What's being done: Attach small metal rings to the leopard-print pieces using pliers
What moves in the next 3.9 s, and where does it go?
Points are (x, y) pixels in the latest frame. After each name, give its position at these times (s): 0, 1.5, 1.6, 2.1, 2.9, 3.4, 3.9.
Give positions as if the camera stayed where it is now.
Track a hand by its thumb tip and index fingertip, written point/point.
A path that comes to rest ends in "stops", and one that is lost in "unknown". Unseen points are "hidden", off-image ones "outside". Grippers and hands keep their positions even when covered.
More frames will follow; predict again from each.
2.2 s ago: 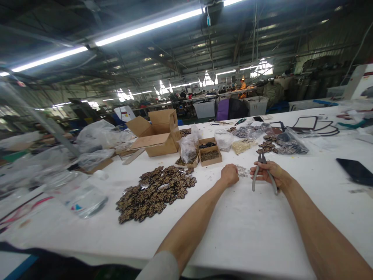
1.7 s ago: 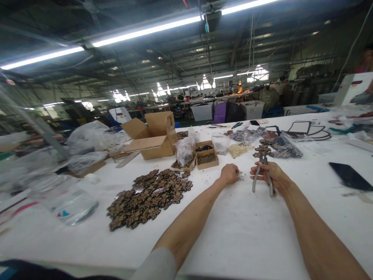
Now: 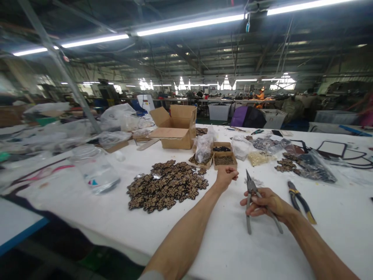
gray needle-nose pliers: (255, 195) (249, 197) (248, 197) (254, 191) (271, 180) (263, 183) (260, 185)
small metal ring: (238, 173) (241, 171) (241, 172) (243, 172) (255, 178) (255, 175) (251, 177)
left hand: (240, 172)/(237, 172) (241, 172)/(241, 171) (241, 172)/(241, 171) (243, 170)/(243, 168) (257, 180)/(254, 175) (258, 180)/(258, 173) (252, 180)/(253, 177)
right hand: (253, 198)/(247, 195) (247, 197)/(241, 197) (246, 197)/(241, 197) (249, 190)/(246, 189) (267, 180)/(265, 174) (264, 186)/(259, 178) (261, 187)/(256, 179)

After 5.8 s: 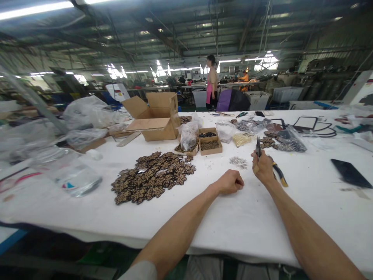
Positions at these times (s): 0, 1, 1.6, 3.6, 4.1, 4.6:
gray needle-nose pliers: (259, 151) (232, 165) (237, 162) stops
small metal ring: hidden (212, 152) (221, 156) (224, 158) stops
left hand: (240, 187)/(245, 187) (212, 150)/(210, 151) (221, 156)/(220, 157) unknown
right hand: (256, 154)/(255, 152) (242, 170)/(233, 160) (247, 168)/(240, 160) (244, 169)/(238, 165) (244, 168)/(238, 162) (242, 169)/(235, 162)

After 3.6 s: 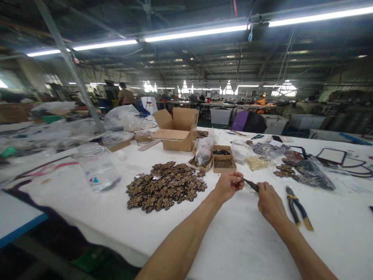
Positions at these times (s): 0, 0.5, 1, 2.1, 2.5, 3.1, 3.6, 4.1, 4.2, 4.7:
gray needle-nose pliers: (255, 187) (256, 186) (256, 187) (255, 187) (255, 188) (255, 187) (256, 187) (268, 183) (265, 183) (265, 185)
right hand: (265, 195)/(259, 190) (266, 194)/(258, 186) (263, 195)/(256, 186) (262, 194)/(255, 187) (261, 195)/(254, 187) (262, 194)/(255, 185) (263, 194)/(256, 186) (261, 180)/(257, 184) stops

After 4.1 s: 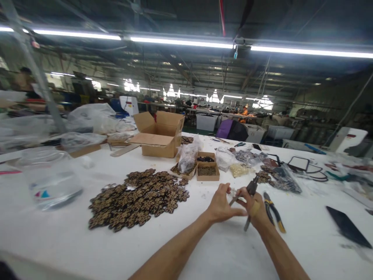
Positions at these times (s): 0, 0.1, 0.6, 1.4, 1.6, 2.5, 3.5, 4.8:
left hand: (246, 214)/(234, 185) (250, 226)/(238, 191) (241, 223)/(230, 192) (246, 220)/(237, 196) (246, 219)/(238, 197) (245, 220)/(238, 198) (249, 209)/(237, 188) (240, 197)/(238, 199)
right hand: (243, 189)/(240, 194) (242, 190)/(239, 194) (242, 192)/(239, 194) (238, 194)/(242, 194) (238, 194)/(242, 194) (237, 194)/(242, 194) (244, 191)/(249, 191) (253, 200)/(247, 189)

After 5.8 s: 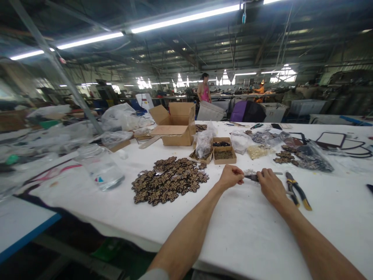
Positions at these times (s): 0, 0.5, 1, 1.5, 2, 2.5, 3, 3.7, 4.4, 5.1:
gray needle-nose pliers: (256, 177) (262, 177) (277, 168) (277, 168) (274, 171) (275, 167) (276, 167) (263, 173) (255, 178) (249, 183)
small metal ring: hidden hidden hidden hidden hidden hidden hidden (235, 151) (239, 160) (241, 160)
left hand: (246, 177)/(245, 176) (234, 174)/(235, 173) (228, 169)/(231, 167) (257, 180)/(256, 180) (259, 189)/(259, 184) (257, 185)/(258, 178) (256, 188)/(260, 183) (238, 152)/(234, 151) (241, 159)/(238, 158) (243, 161)/(240, 159)
right hand: (265, 179)/(259, 178) (271, 180)/(264, 177) (282, 177)/(278, 165) (283, 178)/(279, 167) (280, 179)/(275, 169) (277, 175)/(273, 166) (276, 172)/(272, 166) (254, 173)/(255, 172) (248, 177)/(253, 181) (247, 184)/(242, 185)

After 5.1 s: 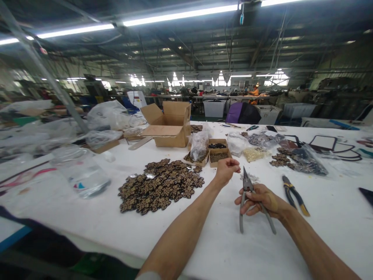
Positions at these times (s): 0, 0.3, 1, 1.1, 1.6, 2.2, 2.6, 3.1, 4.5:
right hand: (248, 193)/(242, 193) (246, 195)/(240, 196) (245, 199)/(239, 197) (245, 200)/(239, 198) (246, 200)/(238, 198) (245, 195)/(239, 194) (244, 196)/(237, 197) stops

